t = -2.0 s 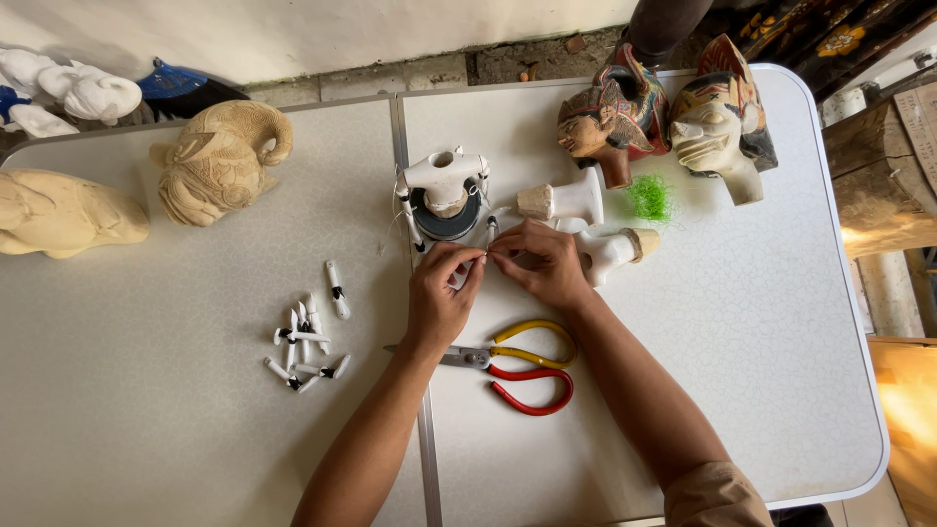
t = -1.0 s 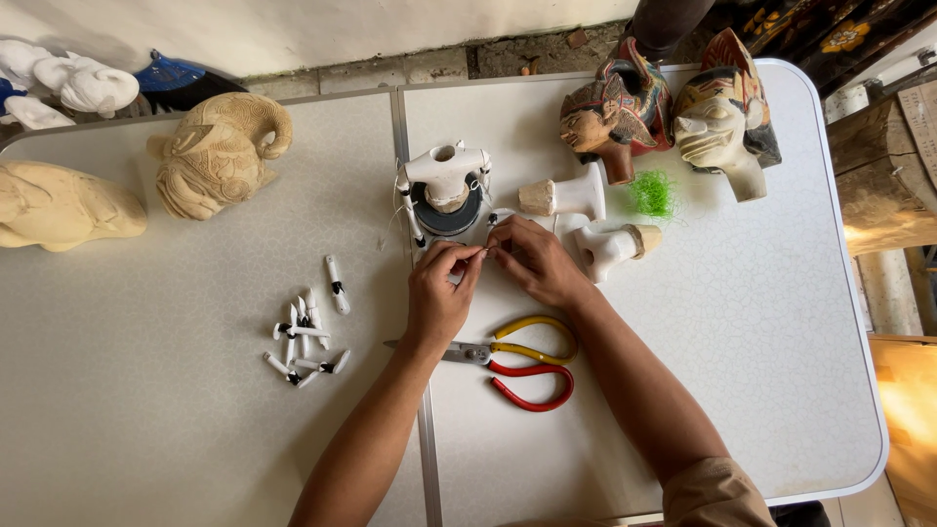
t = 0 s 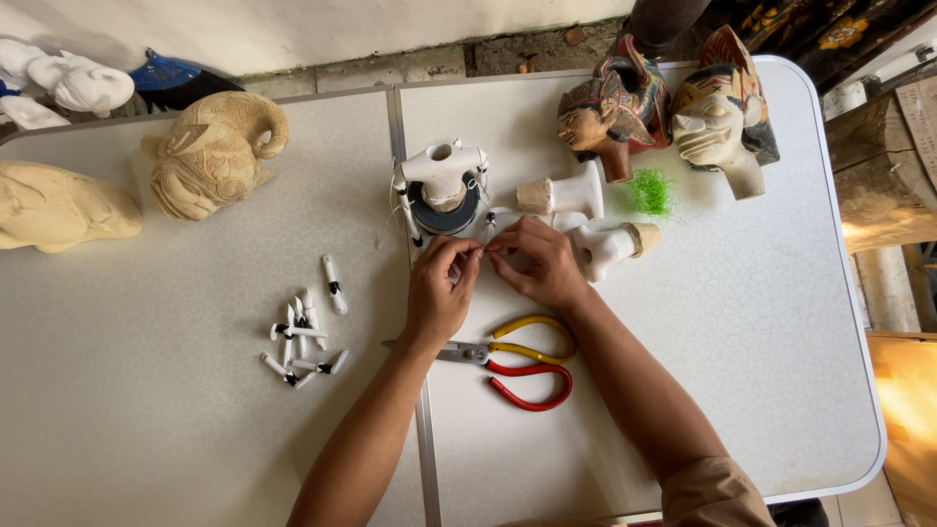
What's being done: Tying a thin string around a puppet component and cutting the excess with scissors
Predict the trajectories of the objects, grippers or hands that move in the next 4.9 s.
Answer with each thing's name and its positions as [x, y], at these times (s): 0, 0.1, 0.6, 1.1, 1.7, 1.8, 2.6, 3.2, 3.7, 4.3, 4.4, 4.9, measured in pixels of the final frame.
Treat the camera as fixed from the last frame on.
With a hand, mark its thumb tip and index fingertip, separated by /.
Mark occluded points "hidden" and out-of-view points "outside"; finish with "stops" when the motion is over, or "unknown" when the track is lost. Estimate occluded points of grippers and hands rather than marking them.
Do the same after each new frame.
right hand: [485, 256]/[488, 248] [485, 253]/[487, 248] [483, 253]/[485, 248] [488, 251]/[490, 248] [494, 246]/[491, 240] [493, 247]/[491, 241] [501, 243]/[497, 238] [495, 254]/[489, 240] [492, 255]/[484, 242] [496, 247]/[491, 246] [500, 245]/[495, 243] [493, 255]/[489, 236]

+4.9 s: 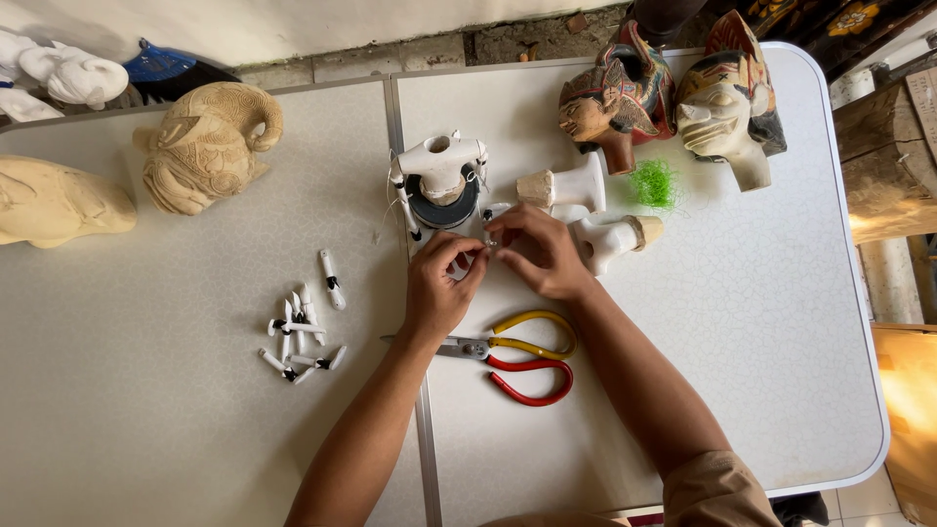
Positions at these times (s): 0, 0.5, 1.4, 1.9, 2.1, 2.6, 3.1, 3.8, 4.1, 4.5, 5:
right hand: [493, 250]/[489, 230] [494, 241]/[491, 236] [519, 226]/[508, 227] [490, 246]/[486, 231] [491, 246]/[491, 241] [489, 248]/[486, 225] [500, 234]/[494, 230] [492, 242]/[485, 233] [488, 234]/[482, 231] [500, 238]/[499, 247] [495, 242]/[495, 244]

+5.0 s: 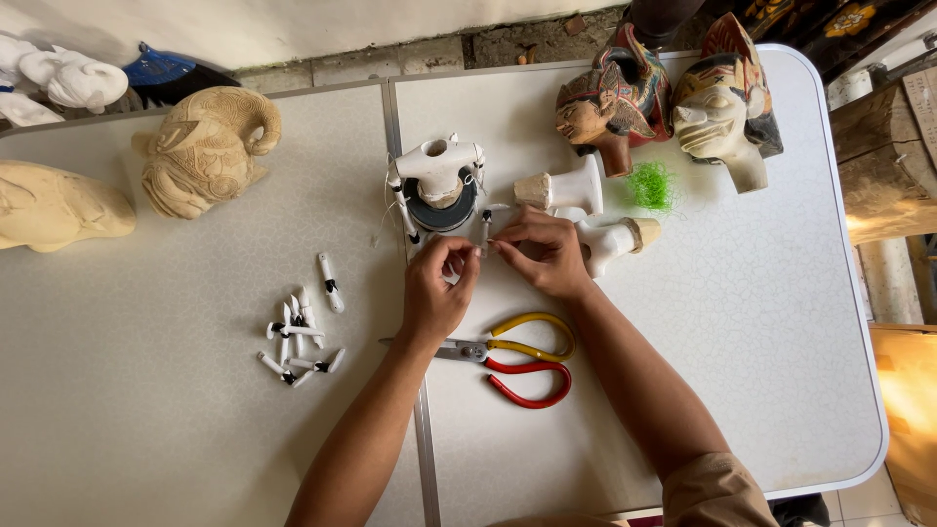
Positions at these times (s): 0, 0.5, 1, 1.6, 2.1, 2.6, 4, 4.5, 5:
right hand: [492, 245]/[493, 247] [479, 259]/[482, 256] [481, 254]/[483, 253] stops

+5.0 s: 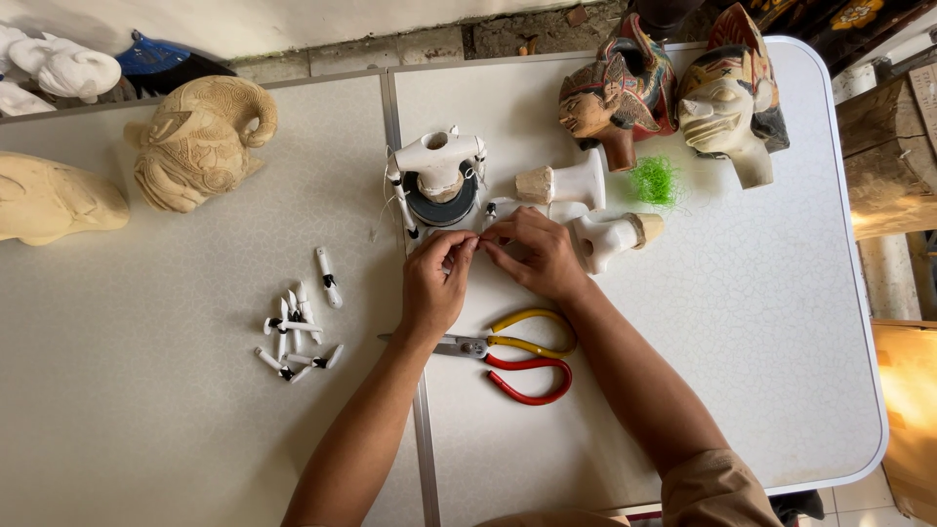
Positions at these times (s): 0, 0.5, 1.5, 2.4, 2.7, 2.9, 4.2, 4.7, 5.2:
white jointed puppet arm with black band: [490, 215] [489, 217] [490, 217] [479, 218] [470, 233] [473, 233] [470, 244] [469, 245] [480, 243]
left hand: [471, 238]/[476, 237] [489, 248]/[486, 235] [488, 248]/[490, 247] [473, 243]/[469, 237] [472, 245]/[464, 235] [482, 251]/[468, 209] [479, 246]/[481, 230] [484, 250]/[471, 221] [479, 243]/[472, 218]
right hand: [483, 244]/[484, 237] [490, 240]/[487, 237] [508, 234]/[503, 233] [484, 243]/[487, 241] [489, 247]/[490, 244] [490, 250]/[491, 248] [515, 236]/[504, 231] [482, 245]/[480, 223] [480, 241]/[483, 228]

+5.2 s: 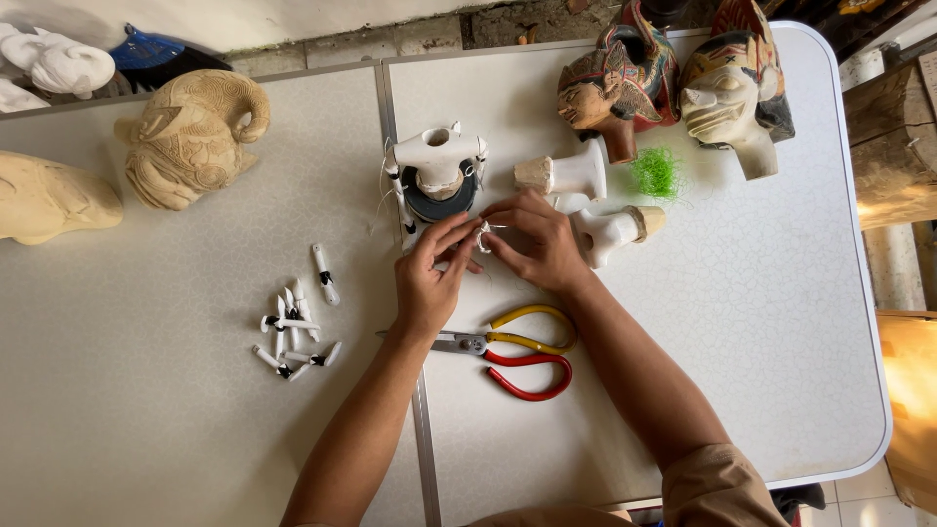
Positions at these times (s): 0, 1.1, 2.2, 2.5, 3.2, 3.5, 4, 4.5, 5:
thin white string: [490, 228] [478, 232] [482, 244] [482, 241] [485, 242] [486, 245] [487, 247] [489, 247] [480, 242]
left hand: [477, 239]/[469, 213] [468, 240]/[477, 218] [465, 238]/[474, 235] [465, 237]/[472, 230] [468, 239]/[481, 225] [469, 241]/[482, 228] [473, 243]/[483, 231] [477, 244]/[487, 229] [468, 239]/[475, 217]
right hand: [478, 237]/[481, 224] [482, 240]/[482, 231] [489, 245]/[484, 224] [492, 233]/[488, 219] [488, 224]/[485, 227] [489, 231]/[488, 232] [486, 233]/[491, 231] [494, 230]/[497, 232] [482, 255]/[475, 222]

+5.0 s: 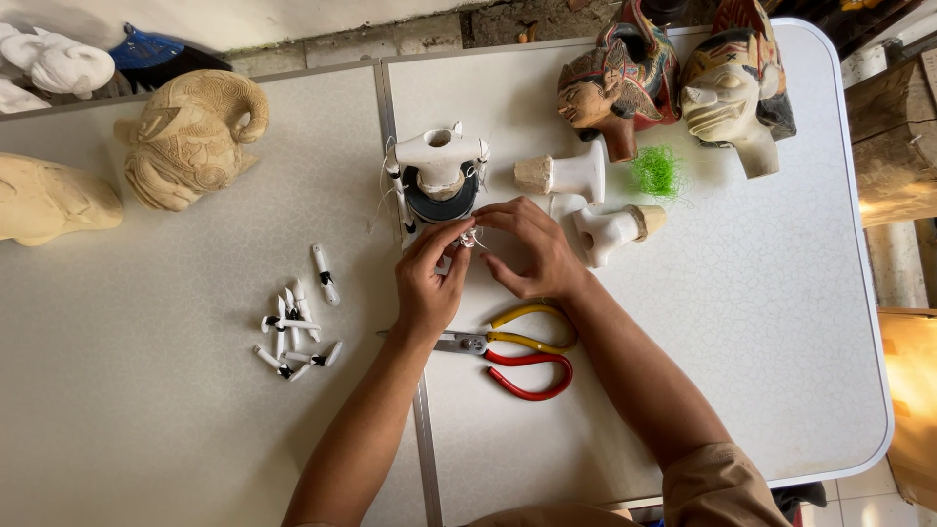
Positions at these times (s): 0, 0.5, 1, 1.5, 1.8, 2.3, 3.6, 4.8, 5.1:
scissors with red and yellow handles: [490, 346] [490, 346] [490, 346] [490, 346] [490, 346] [490, 346] [490, 346] [530, 334] [563, 316]
white jointed puppet arm with black band: [467, 239] [466, 239] [461, 245] [457, 250] [460, 252] [451, 261] [440, 264] [431, 261] [432, 262]
thin white string: [479, 242] [478, 235] [480, 234] [484, 232] [482, 235] [474, 238] [475, 223] stops
left hand: [466, 239]/[474, 217] [471, 239]/[475, 212] [471, 244]/[473, 232] [470, 246]/[471, 238] [472, 249]/[477, 239] [476, 247]/[475, 223] [462, 238]/[464, 229] [454, 236]/[454, 231] [454, 237]/[455, 231]
right hand: [480, 255]/[473, 222] [484, 235]/[480, 230] [492, 231]/[489, 226] [501, 220]/[495, 220] [499, 220]/[494, 218] [490, 224]/[486, 220] [515, 208]/[499, 198] [570, 358]/[528, 310] [595, 337]/[564, 291]

